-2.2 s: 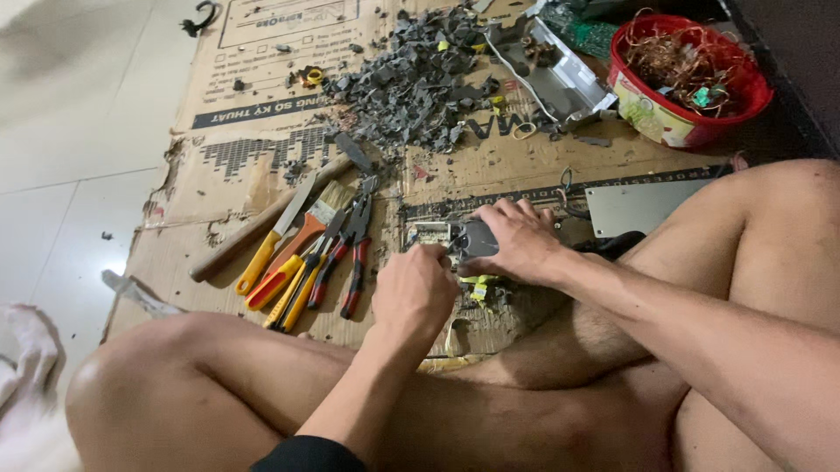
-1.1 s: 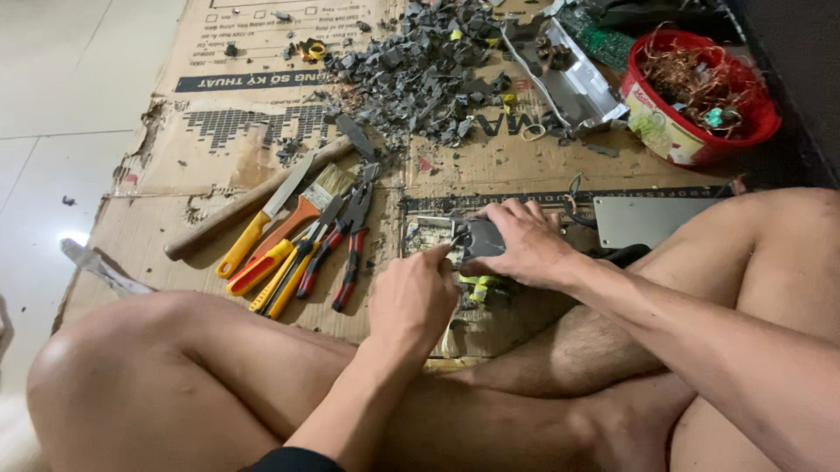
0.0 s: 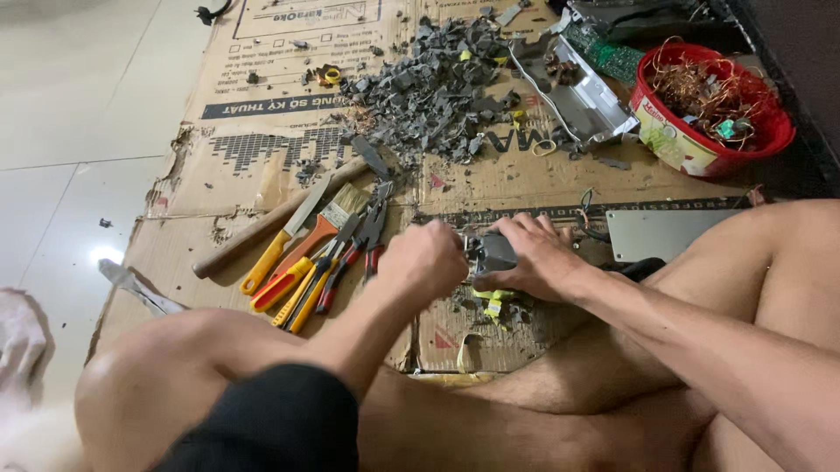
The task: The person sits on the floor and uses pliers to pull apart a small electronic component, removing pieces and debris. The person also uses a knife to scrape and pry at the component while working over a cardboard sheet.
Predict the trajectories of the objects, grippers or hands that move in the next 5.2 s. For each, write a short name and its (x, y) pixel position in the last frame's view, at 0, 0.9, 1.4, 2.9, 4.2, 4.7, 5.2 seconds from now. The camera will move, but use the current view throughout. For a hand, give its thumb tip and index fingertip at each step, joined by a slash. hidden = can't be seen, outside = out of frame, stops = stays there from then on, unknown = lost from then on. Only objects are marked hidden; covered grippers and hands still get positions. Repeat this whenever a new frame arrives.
grey power adapter with black cord: (496, 253) (499, 255) (504, 245) (503, 255) (485, 249) (496, 227) (497, 224)
amber-handled flat screwdriver: hidden (468, 264) (469, 260) (457, 272) (432, 307) (418, 295) (413, 283)
left hand: (453, 260)/(456, 269) (464, 293)/(472, 266) (487, 266)/(490, 262) (461, 285)/(462, 275) (442, 309)/(444, 311) (426, 303)/(432, 298) (400, 292)/(417, 286)
right hand: (469, 283)/(492, 237) (490, 291)/(501, 237) (486, 255)/(493, 231) (490, 284)/(506, 243) (501, 246)/(461, 237) (510, 247)/(507, 206) (506, 251)/(506, 206)

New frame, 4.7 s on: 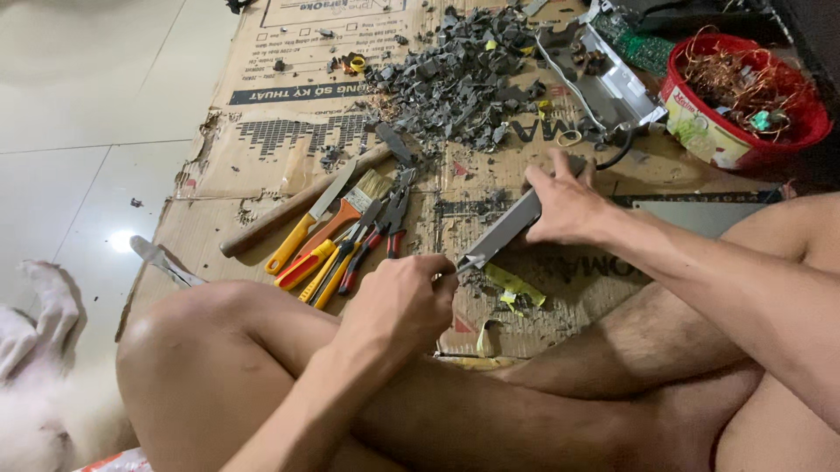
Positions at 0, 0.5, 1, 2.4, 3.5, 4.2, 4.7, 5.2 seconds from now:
grey power adapter with black cord: (518, 216) (519, 214) (517, 217) (517, 211) (539, 193) (535, 201) stops
left hand: (452, 283)/(457, 280) (426, 273)/(442, 269) (431, 283)/(442, 284) (452, 282)/(462, 272) (458, 273)/(469, 263) (445, 282)/(457, 276) stops
right hand: (532, 237)/(530, 196) (528, 240)/(529, 196) (527, 240)/(528, 194) (522, 234)/(528, 192) (477, 253)/(469, 239) (484, 247)/(484, 238) (487, 237)/(490, 234) (486, 244)/(488, 237)

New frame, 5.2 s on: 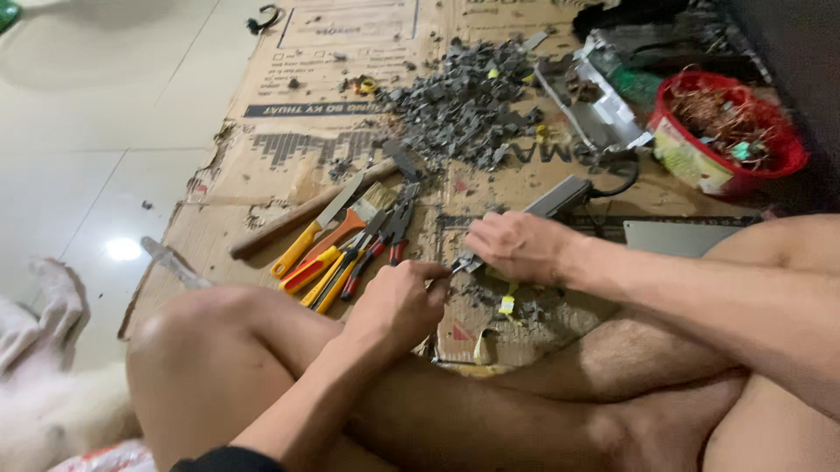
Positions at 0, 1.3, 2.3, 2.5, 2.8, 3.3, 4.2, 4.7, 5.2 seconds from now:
grey power adapter with black cord: (535, 212) (538, 227) (532, 269) (517, 237) (535, 253) (538, 253) (545, 248) (532, 258) (525, 262)
amber-handled flat screwdriver: (444, 275) (448, 277) (450, 300) (435, 271) (453, 285) (474, 274) (498, 263) (487, 270) (473, 280)
left hand: (445, 281)/(454, 280) (446, 289)/(456, 287) (444, 303)/(452, 302) (431, 279)/(439, 276) (456, 287)/(463, 286) (482, 279)/(489, 281) (491, 267)/(498, 272) (492, 273)/(497, 276) (474, 291)/(477, 297)
right hand: (486, 253)/(488, 247) (476, 230)/(485, 244) (545, 290)/(523, 267) (509, 264)/(511, 229) (535, 276)/(545, 242) (543, 278)/(547, 241) (537, 274)/(546, 237) (509, 268)/(503, 252) (521, 260)/(518, 253)

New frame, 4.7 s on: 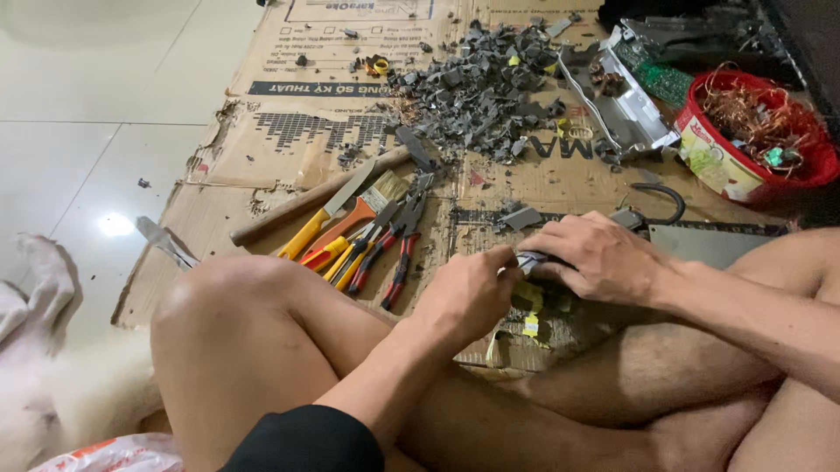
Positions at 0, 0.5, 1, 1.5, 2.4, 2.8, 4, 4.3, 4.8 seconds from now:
grey power adapter with black cord: (554, 257) (543, 260) (548, 279) (569, 247) (571, 244) (580, 238) (573, 235) (572, 234) (583, 240)
amber-handled flat screwdriver: (508, 269) (494, 279) (505, 308) (500, 287) (527, 261) hidden (520, 257) (521, 262) (524, 270)
left hand: (514, 273)/(518, 275) (496, 292)/(497, 297) (508, 318)/(515, 316) (501, 294)/(499, 302) (530, 265)/(527, 269) (567, 238)/(553, 245) (530, 266)/(532, 258) (532, 265)/(534, 263) (555, 253)/(544, 257)
right hand: (530, 267)/(522, 250) (540, 259)/(536, 251) (531, 250)/(526, 242) (571, 281)/(576, 222) (558, 267)/(581, 224) (572, 273)/(584, 226) (571, 262)/(587, 220) (563, 258)/(588, 221) (566, 267)/(590, 229)

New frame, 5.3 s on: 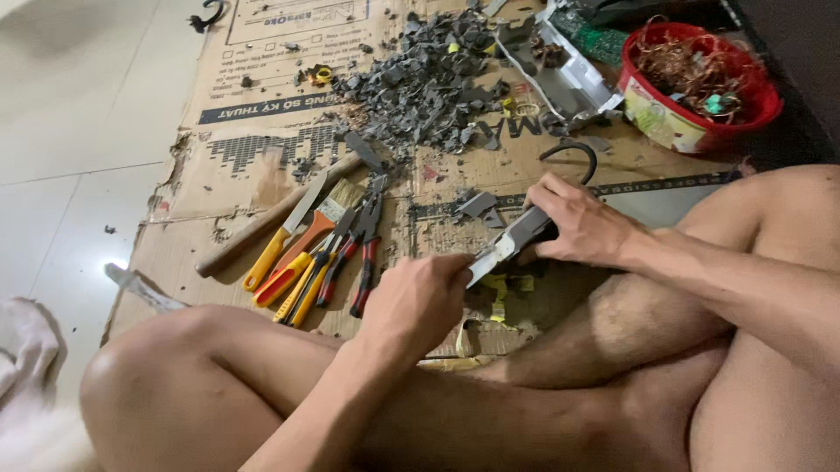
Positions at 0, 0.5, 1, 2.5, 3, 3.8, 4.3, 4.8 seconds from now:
amber-handled flat screwdriver: (470, 269) (489, 262) (495, 251) hidden (470, 256) hidden hidden hidden
left hand: (471, 275)/(473, 284) (481, 271)/(494, 269) (492, 267)/(502, 257) (470, 218)/(457, 211) (481, 264)/(480, 249) (503, 282)/(529, 268) (512, 273)/(512, 256) (515, 254)/(515, 249)
right hand: (536, 254)/(528, 211) (520, 251)/(541, 189) (525, 252)/(543, 199) (507, 252)/(538, 208) (496, 224)/(530, 217) (517, 245)/(526, 215) (520, 239)/(525, 212) (514, 240)/(531, 216)

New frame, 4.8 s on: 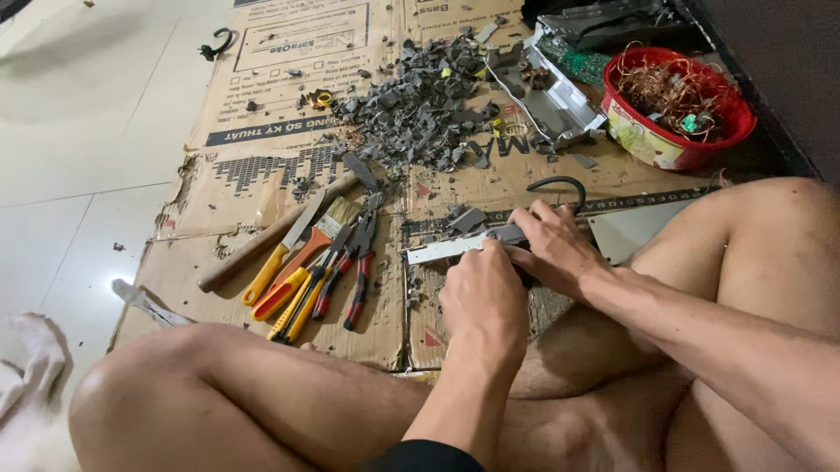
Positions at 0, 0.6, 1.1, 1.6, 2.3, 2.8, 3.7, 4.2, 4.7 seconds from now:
grey power adapter with black cord: (496, 236) (501, 238) (501, 242) (495, 244) (489, 247) (492, 247) (486, 236) (477, 221) (477, 231)
amber-handled flat screwdriver: hidden hidden hidden hidden (476, 259) (452, 272) (404, 278) (407, 329) (407, 329)
orange-handled paintbrush: (320, 236) (320, 236) (320, 236) (320, 236) (320, 236) (320, 236) (320, 236) (320, 236) (320, 198)
left hand: (493, 268)/(495, 263) (495, 264)/(490, 234) (495, 264)/(492, 238) (488, 260)/(494, 241) (481, 268)/(473, 255) (463, 287)/(469, 276) (410, 285)/(408, 278) (309, 241)/(301, 223) (310, 216)/(308, 223)
right hand: (498, 255)/(514, 231) (494, 255)/(514, 233) (495, 253)/(514, 228) (504, 245)/(518, 234) (488, 230)/(488, 228) (481, 261)/(508, 221) (494, 246)/(507, 223) (495, 227)/(518, 220) (492, 251)/(515, 238)

